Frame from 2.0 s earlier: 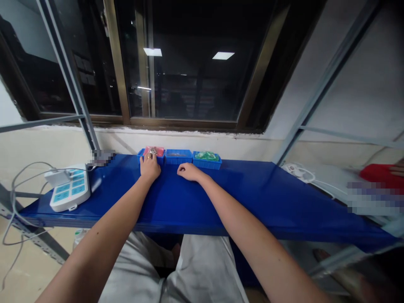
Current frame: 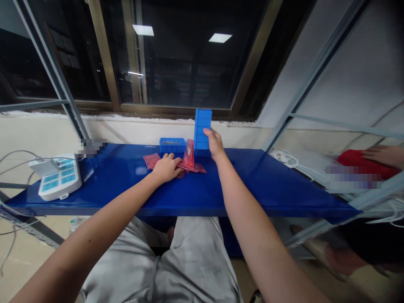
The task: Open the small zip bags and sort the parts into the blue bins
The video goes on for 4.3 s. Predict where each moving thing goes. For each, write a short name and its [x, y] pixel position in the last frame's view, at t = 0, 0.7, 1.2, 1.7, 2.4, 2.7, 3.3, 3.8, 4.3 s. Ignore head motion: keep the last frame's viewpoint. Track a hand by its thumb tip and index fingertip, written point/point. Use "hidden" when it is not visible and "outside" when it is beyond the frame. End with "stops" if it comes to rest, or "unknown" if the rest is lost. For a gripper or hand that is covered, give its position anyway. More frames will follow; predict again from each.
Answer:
blue plastic bin: [203, 129] [201, 129] [199, 130] [191, 134] [149, 131] [138, 137] [143, 145] [144, 146] [138, 147]
left hand: [183, 168]/[181, 162] [163, 153]/[170, 147] [148, 143]/[150, 140] [143, 143]/[141, 145] [146, 141]/[146, 136] [136, 146]/[138, 142] [138, 150]/[140, 145] [140, 147]/[141, 145] [165, 150]/[162, 137]
right hand: [204, 129]/[199, 127] [203, 129]/[199, 127] [200, 129]/[197, 129] [193, 133]/[192, 133] [186, 138]/[188, 134] [198, 142]/[196, 140] [182, 154]/[178, 146] [185, 151]/[180, 150] [187, 146]/[180, 146]

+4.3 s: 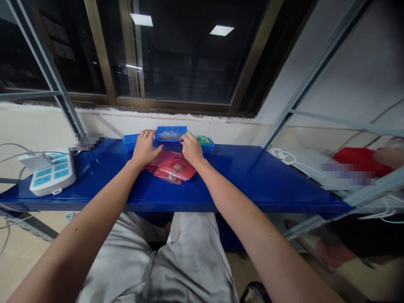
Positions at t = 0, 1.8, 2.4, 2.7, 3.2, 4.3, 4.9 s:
bunch of clear zip bags: [170, 135] [174, 153] [170, 157] stops
right hand: [184, 142]/[177, 141] [187, 134]/[186, 142] [189, 134]/[187, 140] [190, 133]/[188, 139] [187, 130]/[187, 136] [176, 141]/[173, 141] [176, 139]/[171, 140]

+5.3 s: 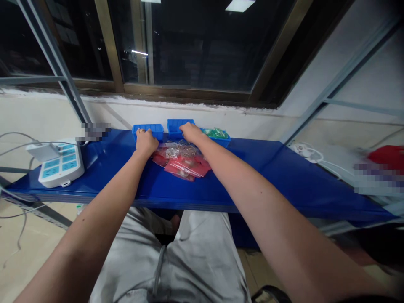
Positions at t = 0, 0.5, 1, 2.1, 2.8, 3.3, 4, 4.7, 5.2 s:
blue plastic bin: [181, 127] [178, 135] [189, 133] stops
blue plastic bin: [217, 139] [217, 139] [217, 139] [213, 138] [214, 137] [215, 138] [206, 135] [210, 132] [204, 132]
bunch of green zip bags: [215, 133] [215, 133] [215, 133] [216, 132] [216, 132] [217, 132] [211, 134] [208, 135] [194, 143]
left hand: [153, 139]/[151, 133] [153, 137]/[152, 132] [152, 136]/[151, 133] [161, 138]/[160, 126] [169, 136]/[171, 130] [165, 135]/[167, 126] [200, 156]/[201, 124] [196, 150]/[204, 127] [187, 150]/[194, 132]
right hand: [186, 134]/[182, 134] [183, 136]/[182, 136] [201, 125]/[196, 124] [215, 143]/[223, 128] [216, 143]/[222, 128] [219, 143]/[225, 127] [209, 146]/[212, 122] [204, 141]/[206, 114] [201, 143]/[188, 123]

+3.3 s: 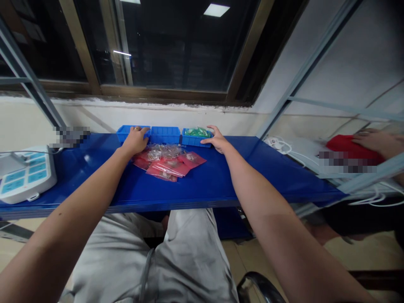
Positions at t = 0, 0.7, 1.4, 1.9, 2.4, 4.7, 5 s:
blue plastic bin: [197, 137] [186, 136] [187, 132] [181, 132] [179, 135] [203, 124] [204, 133]
bunch of green zip bags: [197, 132] [186, 134] [176, 137] [164, 145] [151, 147] [166, 158] [169, 159]
left hand: [147, 137]/[150, 128] [181, 157]/[180, 125] [178, 150]/[183, 128] [170, 151]/[175, 132] [159, 151]/[163, 128] [164, 140]/[167, 128] [175, 143]/[177, 137]
right hand: [201, 143]/[207, 126] [190, 146]/[191, 122] [184, 141]/[183, 115] [181, 144]/[167, 124] [179, 150]/[161, 131] [204, 128]/[214, 106] [207, 134]/[214, 121]

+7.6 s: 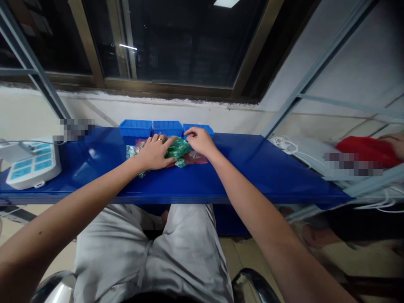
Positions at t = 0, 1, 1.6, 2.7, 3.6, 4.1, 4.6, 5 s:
bunch of red zip bags: [193, 157] [160, 140] [172, 134] [164, 144] [168, 149] [169, 140] [153, 146] [153, 146]
bunch of green zip bags: [175, 151] [164, 159] [155, 164] [155, 170] [170, 159] [170, 156] [161, 158] [161, 158]
right hand: [187, 137]/[182, 136] [175, 171]/[176, 143] [160, 155]/[158, 137] [189, 153]/[188, 155] [184, 144]/[189, 141] [179, 140]/[181, 139] [185, 128]/[183, 131] [176, 134]/[175, 137]

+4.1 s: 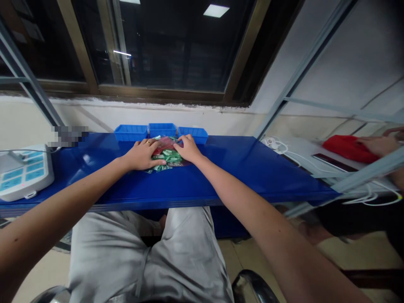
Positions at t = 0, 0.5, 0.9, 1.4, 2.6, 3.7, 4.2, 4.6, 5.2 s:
bunch of red zip bags: [164, 146] [148, 152] [148, 152] [148, 152] [148, 152] [148, 152] [148, 152] [149, 152] [145, 154]
bunch of green zip bags: [167, 160] [157, 163] stops
red zip bag of metal parts: hidden hidden hidden [164, 144] [160, 138] [134, 130] hidden hidden hidden
left hand: [165, 162]/[163, 143] [136, 131]/[131, 140] [141, 139]/[134, 148] [150, 145]/[152, 141] [155, 144]/[149, 137] [130, 130]/[130, 127] [137, 129]/[135, 131] [144, 154]/[148, 147] [148, 153]/[152, 150]
right hand: [175, 145]/[177, 143] [180, 133]/[178, 135] [171, 139]/[170, 142] [174, 139]/[172, 138] [166, 138]/[168, 133] [169, 138]/[170, 135] [171, 139]/[169, 139] [170, 146]/[164, 144] [164, 151]/[158, 145]

